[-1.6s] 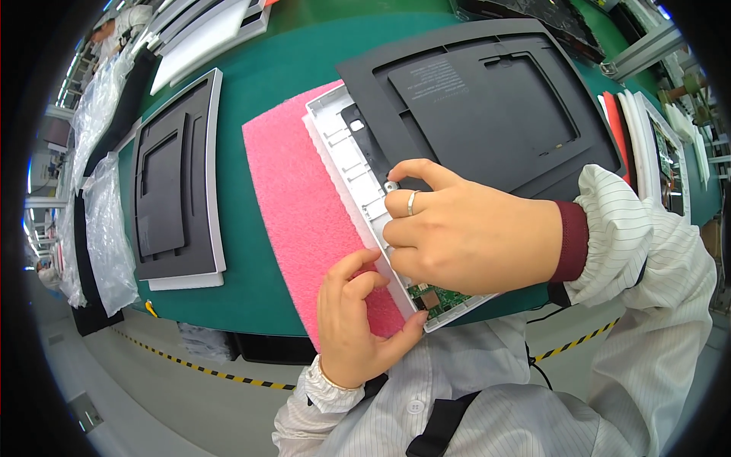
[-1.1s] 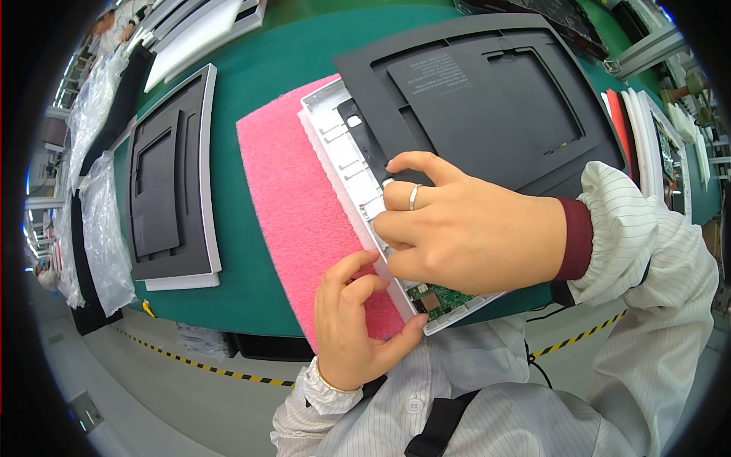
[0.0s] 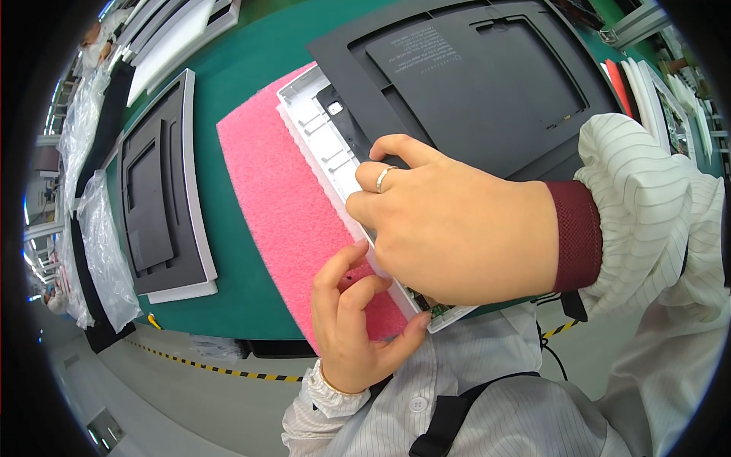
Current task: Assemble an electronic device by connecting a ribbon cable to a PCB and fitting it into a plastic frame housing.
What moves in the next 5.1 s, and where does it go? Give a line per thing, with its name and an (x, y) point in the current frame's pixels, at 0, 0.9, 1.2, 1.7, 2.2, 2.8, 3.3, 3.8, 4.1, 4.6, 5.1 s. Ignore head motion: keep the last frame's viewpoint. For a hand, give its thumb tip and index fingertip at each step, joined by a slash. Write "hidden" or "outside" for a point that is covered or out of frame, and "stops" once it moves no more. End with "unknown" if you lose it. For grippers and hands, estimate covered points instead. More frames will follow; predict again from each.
white device frame housing: (428, 154) (427, 157) (435, 158) (446, 159) (454, 158) (453, 155) (448, 153) (440, 154) (435, 155) stops
left hand: (419, 310)/(383, 275) (417, 306)/(382, 273) (414, 307)/(383, 272) (413, 304)/(398, 273) (418, 299)/(404, 277) (413, 298)/(406, 279) (410, 297)/(406, 280) (414, 298)/(407, 280) stops
right hand: (412, 267)/(410, 249) (413, 268)/(419, 255) (414, 259)/(420, 251) (451, 280)/(446, 264) (456, 293)/(443, 273) (446, 295)/(437, 271) (441, 286)/(435, 266) (447, 286)/(443, 267) (446, 285)/(442, 271) (446, 287)/(439, 274) (445, 289)/(438, 276)

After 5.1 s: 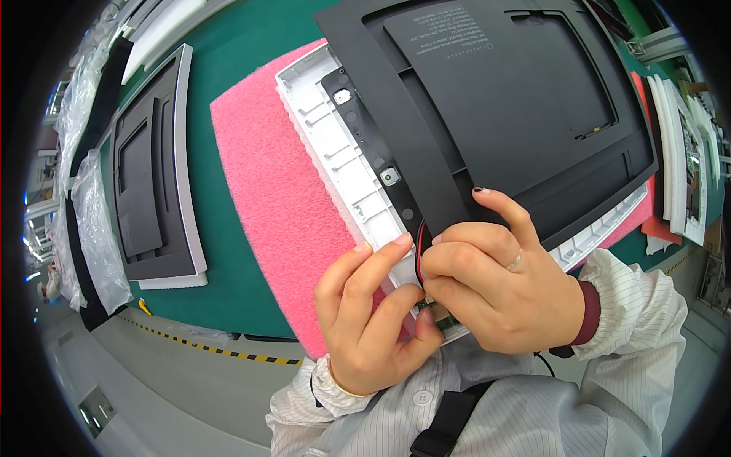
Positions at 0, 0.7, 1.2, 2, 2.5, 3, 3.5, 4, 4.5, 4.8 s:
black plastic back cover: (495, 98) (495, 98) (495, 98) (495, 98) (503, 96) (506, 96) (490, 120) (489, 128) (486, 138) (489, 136)
white device frame housing: (455, 159) (455, 161) (500, 171) (560, 160) (560, 160) (560, 160) (560, 160) (534, 142) (512, 148) (504, 143)
red and black wire: (418, 254) (417, 259) (387, 259) (387, 259) (387, 259) hidden hidden hidden hidden hidden
left hand: (417, 305)/(412, 289) (415, 304)/(410, 289) (409, 306)/(396, 284) (319, 311)/(305, 303) (378, 272)/(357, 203) (413, 260)/(387, 190) (400, 309)/(375, 260) (392, 300)/(376, 248) (379, 302)/(370, 252) (388, 299)/(377, 249)
right hand: (449, 301)/(443, 287) (448, 295)/(443, 282) (533, 327)/(514, 319) (604, 312)/(602, 302) (632, 179)/(646, 149) (621, 188)/(631, 154) (617, 200)/(626, 164) (610, 204)/(616, 172) stops

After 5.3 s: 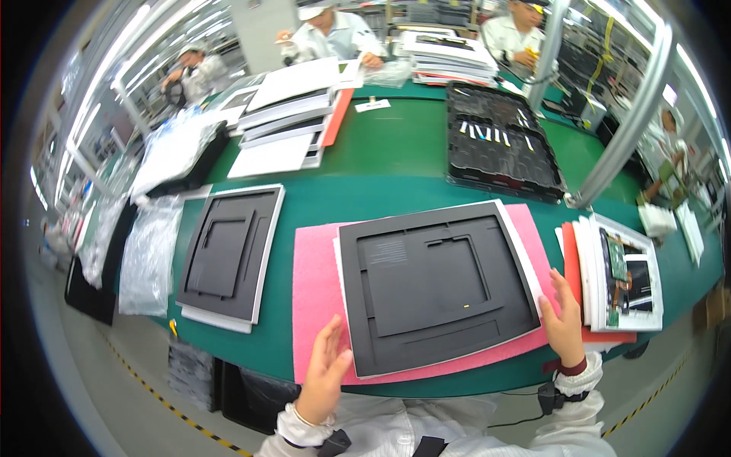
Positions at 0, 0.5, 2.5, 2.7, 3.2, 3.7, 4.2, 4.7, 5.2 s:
black plastic back cover: (434, 286) (436, 286) (206, 247) (209, 245) (215, 253) (217, 251) (217, 251) (224, 253) (224, 241)
white device frame housing: (435, 289) (437, 289) (212, 251) (215, 249) (220, 257) (222, 255) (222, 255) (227, 258) (227, 247)
left hand: (349, 351)/(338, 318) (341, 307)/(355, 306) (184, 302)/(191, 277) (186, 300)/(195, 277) (195, 311)/(213, 315) (240, 318)/(222, 316) (283, 327)/(266, 313) (257, 244)/(243, 231) (265, 220)/(250, 221)
right hand: (541, 301)/(546, 275) (536, 300)/(544, 276) (546, 294)/(540, 291) (544, 294)/(538, 292) (540, 294)/(536, 299) (542, 296)/(539, 303) (537, 299)/(538, 300) (531, 304)/(535, 301) (526, 308)/(532, 305)

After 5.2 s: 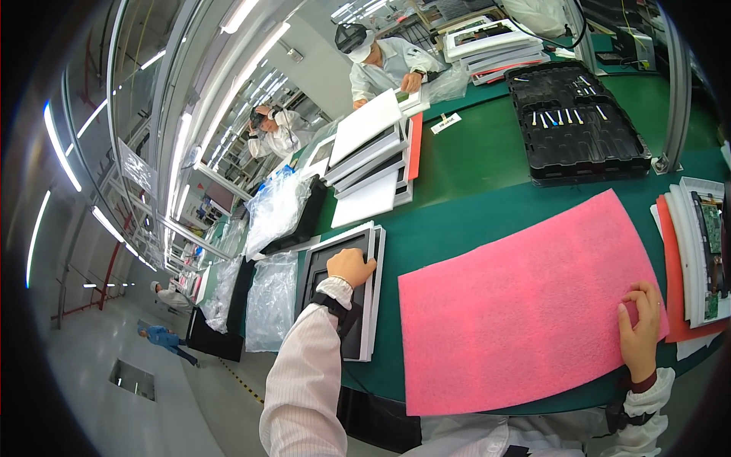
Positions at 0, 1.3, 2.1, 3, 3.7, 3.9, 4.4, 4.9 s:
white frame housing with screen and PCB: (708, 251) (708, 251) (708, 251) hidden (724, 270) (725, 274) hidden (608, 278)
left hand: (371, 261)/(359, 264) (449, 414)/(430, 376) (432, 385)/(422, 355) (432, 383)/(421, 355) unknown
right hand: (625, 308)/(631, 303) (627, 305)/(645, 279) unknown

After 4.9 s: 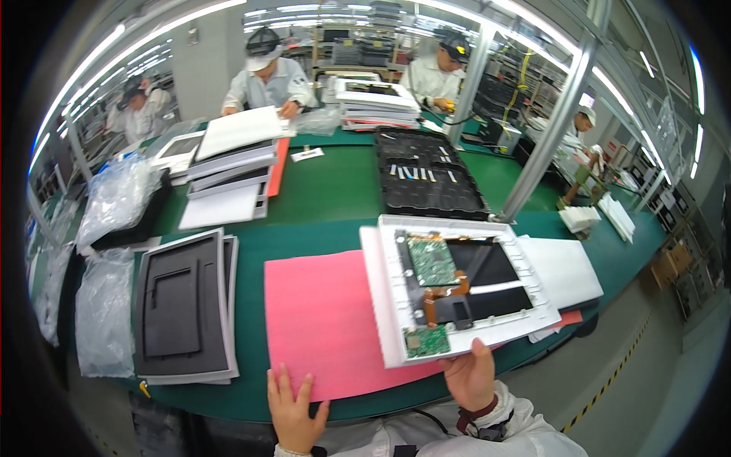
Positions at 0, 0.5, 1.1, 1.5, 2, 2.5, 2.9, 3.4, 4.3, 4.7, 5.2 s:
white frame housing with screen and PCB: (463, 286) (397, 309) (390, 315) stops
short white ribbon cable with blue tip: (451, 177) (451, 177) (451, 177) (451, 177) (434, 177) (435, 182) (437, 183) (439, 182) (443, 281) (428, 348) (387, 376)
left hand: (324, 401)/(308, 377) (328, 406)/(310, 381) (322, 406)/(304, 382) (323, 409)/(301, 387) (310, 412)/(301, 390) (326, 416)/(302, 392) (327, 413)/(303, 390) (328, 415)/(304, 391) (325, 415)/(307, 389) (336, 439)/(333, 412) (386, 387)/(383, 379)
right hand: (477, 343)/(461, 325) (406, 366)/(389, 361) (497, 233)/(501, 245) (447, 184)/(451, 187) (435, 180)/(448, 181) (443, 185)/(447, 186) (445, 185)/(449, 187) (442, 188)/(447, 186) (446, 287)/(441, 294) (428, 356)/(424, 361) (387, 387)/(382, 388)

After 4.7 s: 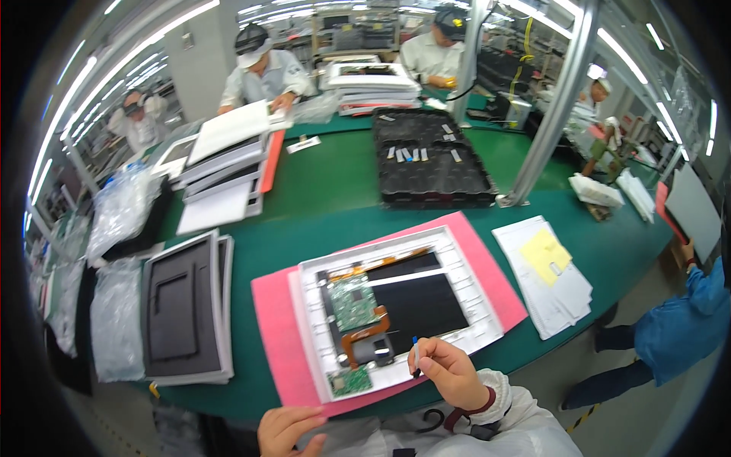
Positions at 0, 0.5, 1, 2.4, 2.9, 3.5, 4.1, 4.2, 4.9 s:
short white ribbon cable with blue tip: (417, 355) (373, 384) (368, 374) (377, 333) (377, 335) (375, 332) (375, 330) (374, 329) (355, 336)
left hand: (327, 440)/(324, 414) (376, 392)/(374, 383) (366, 391)/(361, 384) (352, 341)/(369, 324) (353, 340)/(370, 327) (351, 340)/(370, 318) (352, 339)/(370, 315) (351, 336)/(368, 312) (362, 355)/(366, 344)
right hand: (421, 360)/(417, 365) (379, 391)/(374, 391) (380, 389)/(378, 389) (385, 345)/(382, 356) (386, 348)/(385, 357) (385, 345)/(383, 355) (386, 342)/(384, 353) (386, 342)/(385, 352) (371, 354)/(356, 357)

